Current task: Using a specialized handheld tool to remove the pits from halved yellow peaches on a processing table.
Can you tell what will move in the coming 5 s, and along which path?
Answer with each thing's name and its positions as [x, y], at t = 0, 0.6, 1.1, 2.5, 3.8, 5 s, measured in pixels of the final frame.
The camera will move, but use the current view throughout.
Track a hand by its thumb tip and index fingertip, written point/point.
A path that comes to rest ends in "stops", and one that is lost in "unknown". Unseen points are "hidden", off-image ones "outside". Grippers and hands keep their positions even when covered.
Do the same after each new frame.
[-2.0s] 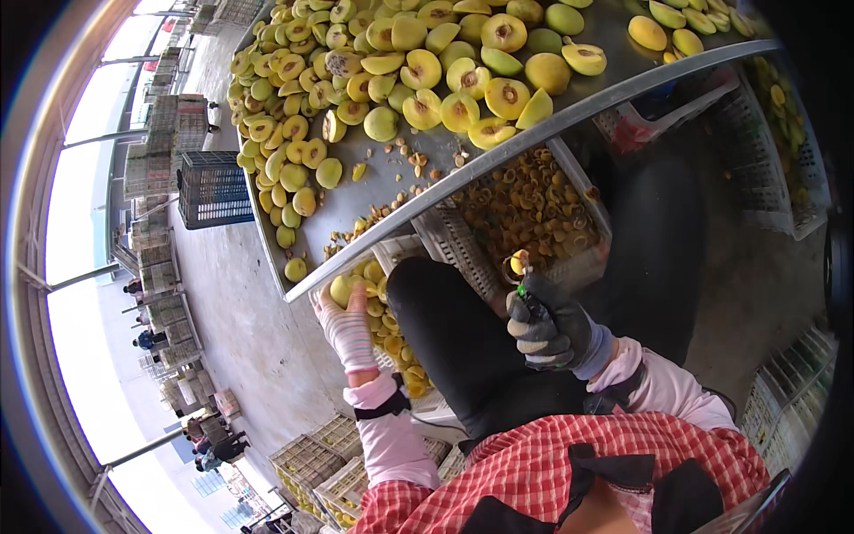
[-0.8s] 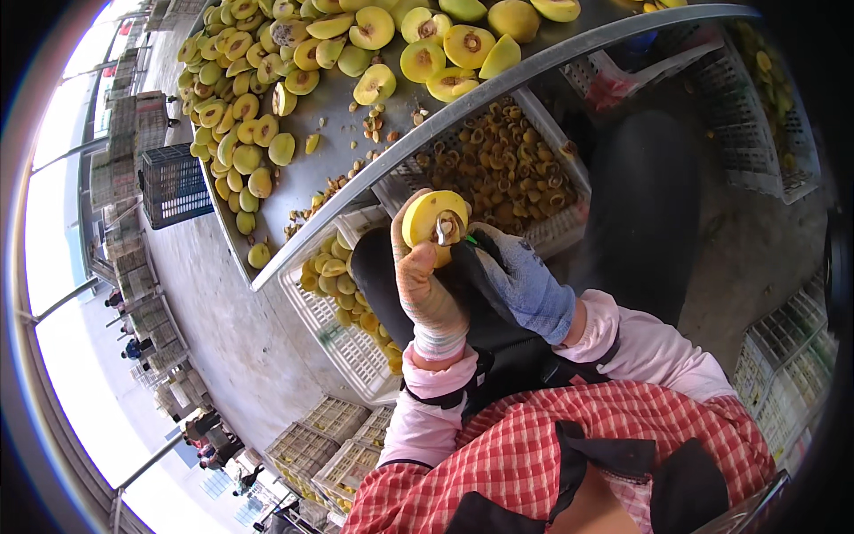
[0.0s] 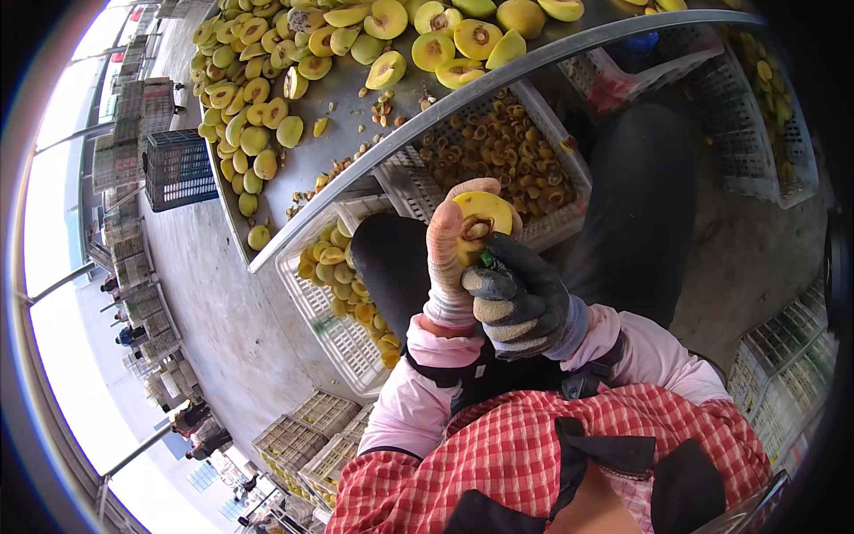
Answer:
pitting tool with green collar: [487, 258] [465, 240] [480, 175] [483, 248] outside outside
yellow peach half: [386, 71] [386, 71] [402, 154] [478, 223] hidden hidden
left hand: [440, 201]/[490, 182] [367, 112]/[332, 104] [416, 141]/[400, 135] [453, 194]/[480, 189] [238, 114]/[223, 115] [291, 101]/[275, 89]
right hand: [495, 233]/[499, 282] [473, 234]/[449, 264] [489, 165]/[464, 201] [491, 275]/[478, 264] outside [410, 8]/outside

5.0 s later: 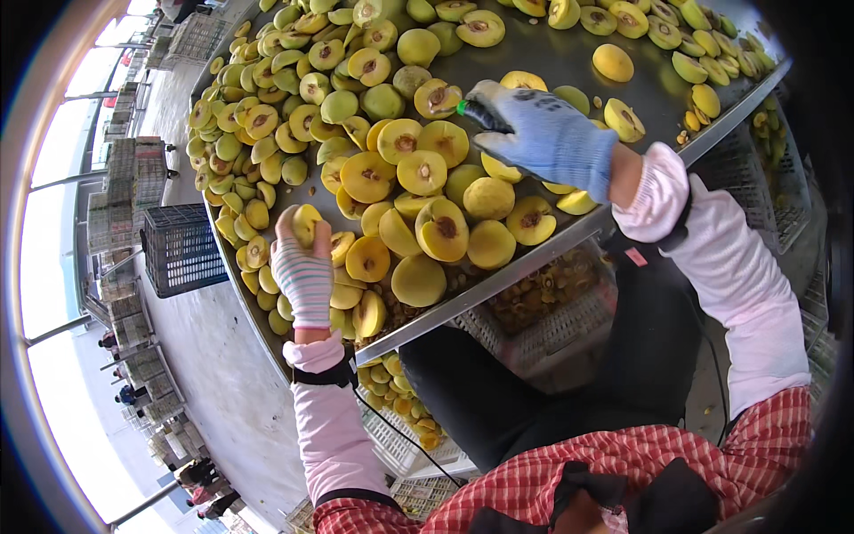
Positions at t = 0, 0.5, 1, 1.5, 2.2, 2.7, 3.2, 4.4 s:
pitting tool with green collar: [464, 108] [513, 351] [532, 390] [545, 389] [557, 399] [552, 379] [525, 354] [559, 374]
yellow peach half: [307, 224] [486, 344] [503, 383] [533, 391] [388, 407] hidden hidden hidden
yellow peach half: [418, 280] [418, 280] [418, 280] [418, 280] [418, 280] [414, 265] [498, 354] [553, 376]
left hand: [327, 228]/[304, 211] [450, 351]/[464, 310] [475, 398]/[489, 363] [521, 384]/[534, 357] [388, 406]/[372, 392] [430, 265]/[390, 237] [448, 348]/[473, 315] [550, 367]/[539, 346]
right hand: [477, 143]/[477, 123] [514, 370]/[516, 347] [529, 408]/[532, 388] [548, 402]/[539, 389] [562, 381]/[560, 422] [561, 362]/[547, 404] [530, 365]/[522, 336] [566, 392]/[551, 404]

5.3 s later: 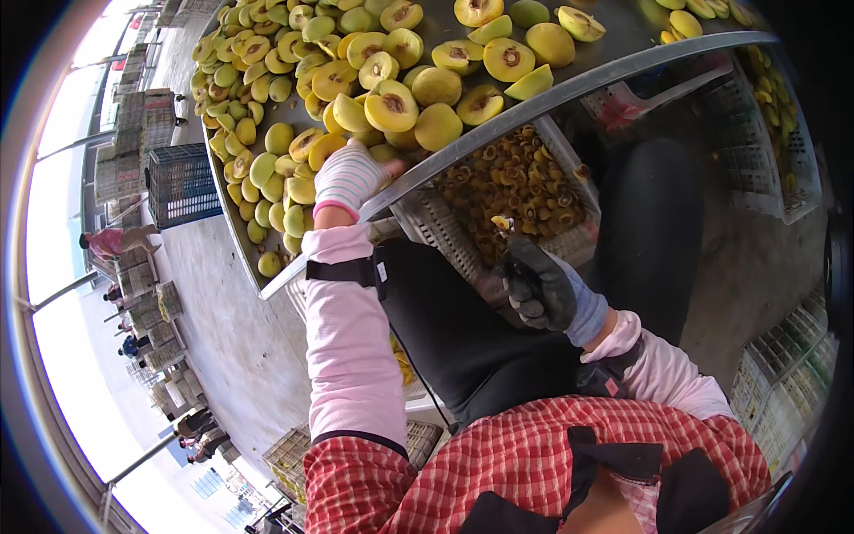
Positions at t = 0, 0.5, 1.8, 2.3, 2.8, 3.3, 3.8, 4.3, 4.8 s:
pitting tool with green collar: [508, 236] [489, 258] [514, 289] [516, 283] [522, 278] [523, 288] [533, 281] [498, 275] [495, 217]
yellow peach half: [382, 155] [456, 237] [505, 264] [498, 286] [498, 268] [501, 274] [489, 283] hidden hidden
yellow peach half: [390, 105] [390, 105] [390, 105] [390, 105] [390, 105] [390, 105] [390, 105] [394, 100] [439, 201]
left hand: [398, 159]/[354, 149] [420, 262]/[426, 198] [474, 251]/[481, 238] [452, 269]/[471, 245] [480, 245]/[486, 239] [484, 250]/[482, 242] [426, 265]/[458, 247] [410, 112]/[360, 110] [427, 190]/[408, 173]
right hand: [519, 233]/[502, 270] [484, 274]/[487, 248] [506, 295]/[519, 269] [509, 298]/[521, 279] [517, 294]/[515, 277] [520, 311]/[517, 286] [539, 271]/[541, 334] [513, 268]/[489, 304] [490, 243]/[484, 221]

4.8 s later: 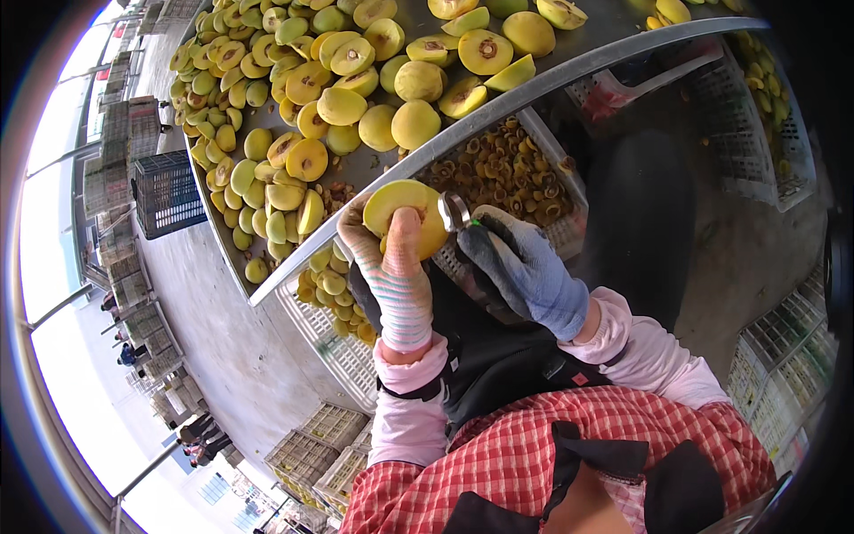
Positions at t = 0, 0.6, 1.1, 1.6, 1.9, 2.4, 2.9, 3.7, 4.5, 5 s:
pitting tool with green collar: [470, 224] [487, 274] [503, 263] [508, 270] [510, 281] [512, 300] [509, 304] [504, 246] [488, 271] [494, 283]
yellow peach half: [406, 218] [460, 293] [493, 274] [495, 289] [497, 274] [514, 303] [447, 299] hidden hidden hidden
yellow peach half: [415, 124] [415, 124] [415, 124] [415, 124] [415, 124] [415, 124] [415, 124] [413, 111] [461, 260] [381, 299]
left hand: [395, 203]/[377, 184] [428, 274]/[403, 225] [463, 227]/[467, 206] [474, 236]/[470, 229] [505, 231]/[492, 226] [505, 263]/[515, 234] [413, 255]/[448, 248] [435, 126]/[404, 107] [448, 257]/[451, 216] [400, 284]/[385, 249]
right hand: [466, 252]/[460, 228] [482, 296]/[485, 271] [503, 280]/[502, 259] [507, 286]/[502, 268] [510, 295]/[498, 270] [521, 278]/[521, 336] [518, 282]/[518, 337] [515, 235]/[492, 277] [485, 297]/[477, 270] [496, 262]/[501, 313]

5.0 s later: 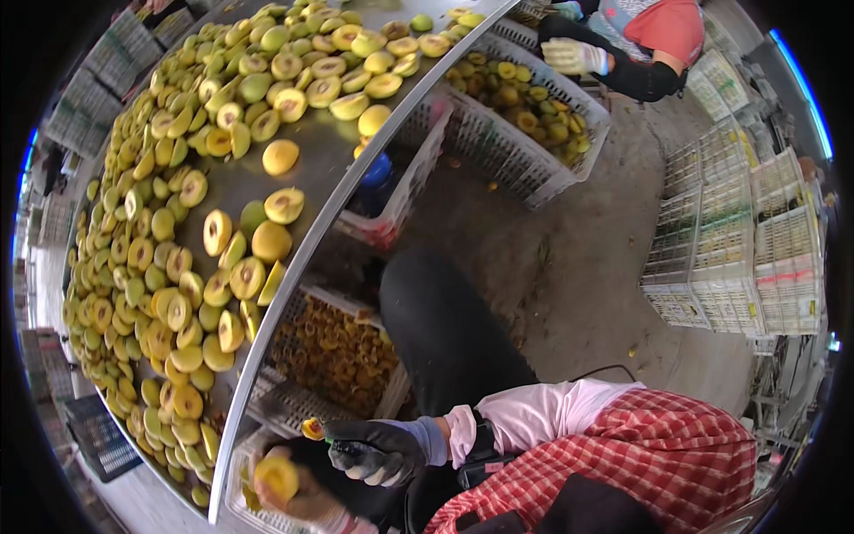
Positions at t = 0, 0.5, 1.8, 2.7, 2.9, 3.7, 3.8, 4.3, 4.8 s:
pitting tool with green collar: [334, 439] hidden hidden [312, 387] [352, 413] [358, 459] [356, 464] [342, 440] [336, 390]
yellow peach half: hidden hidden hidden [293, 437] [317, 432] [331, 459] [333, 457] [254, 504] hidden
left hand: [278, 465]/[264, 443] [366, 346]/[351, 337] [370, 331]/[353, 321] [297, 436]/[269, 418] [294, 442]/[298, 411] [303, 463]/[315, 433] [301, 463]/[314, 433] [240, 505]/[241, 488] [240, 342]/[209, 333]
right hand: [332, 423]/[346, 458] [338, 373]/[324, 395] [311, 360]/[316, 388] [321, 409]/[317, 384] [358, 429]/[356, 425] [372, 475]/[351, 468] [367, 481]/[351, 469] [345, 421]/[349, 456] [344, 381]/[345, 416]

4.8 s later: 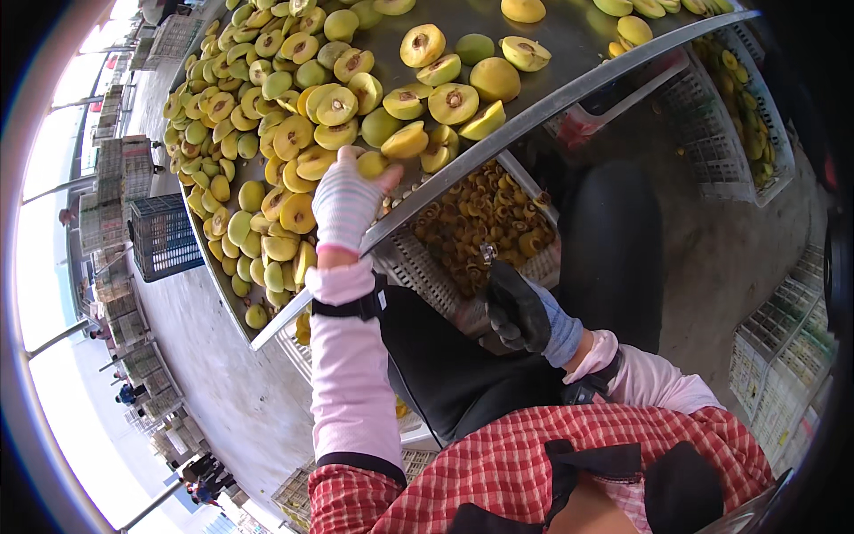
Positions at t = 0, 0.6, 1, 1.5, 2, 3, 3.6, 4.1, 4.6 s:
pitting tool with green collar: [490, 264] [482, 270] [483, 306] [483, 308] [481, 298] [477, 278] [503, 290] [511, 295] [514, 302]
yellow peach half: [371, 164] [442, 283] [454, 299] [485, 311] [308, 385] hidden hidden hidden hidden
yellow peach half: [404, 140] [404, 140] [404, 140] [404, 140] [419, 175] [449, 249] [477, 272] [457, 267] [475, 276]
left hand: [394, 171]/[357, 151] [409, 270]/[415, 244] [416, 298]/[418, 267] [469, 272]/[485, 259] [295, 325]/[297, 310] [421, 246]/[424, 223] [462, 268]/[464, 260] [432, 265]/[459, 255] [449, 286]/[465, 267]
right hand: [503, 259]/[483, 296] [471, 291]/[482, 271] [480, 322]/[483, 297] [500, 322]/[481, 333] [401, 366]/[421, 386] [470, 294]/[482, 271] [493, 306]/[494, 280] [506, 316]/[513, 288] [508, 318]/[510, 295]

